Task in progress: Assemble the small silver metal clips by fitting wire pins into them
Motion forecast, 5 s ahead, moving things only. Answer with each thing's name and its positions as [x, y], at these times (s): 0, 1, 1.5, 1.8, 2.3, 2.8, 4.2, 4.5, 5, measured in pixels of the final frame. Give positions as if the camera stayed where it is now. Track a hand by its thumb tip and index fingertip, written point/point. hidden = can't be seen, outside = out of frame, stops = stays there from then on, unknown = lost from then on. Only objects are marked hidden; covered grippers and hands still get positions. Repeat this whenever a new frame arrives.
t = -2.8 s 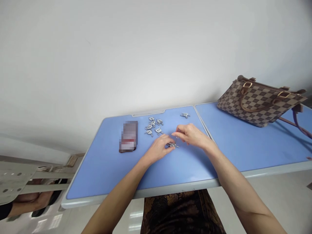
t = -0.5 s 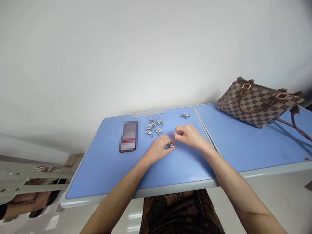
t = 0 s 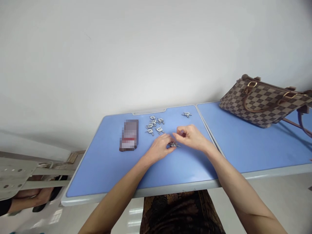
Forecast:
right hand: [176, 134]/[183, 140] [175, 137]/[180, 142] [175, 138]/[178, 142] [175, 137]/[178, 141] [171, 138]/[168, 135] [172, 137]/[169, 136] [173, 138]/[174, 141] [170, 139]/[178, 142] [178, 129]/[181, 134]

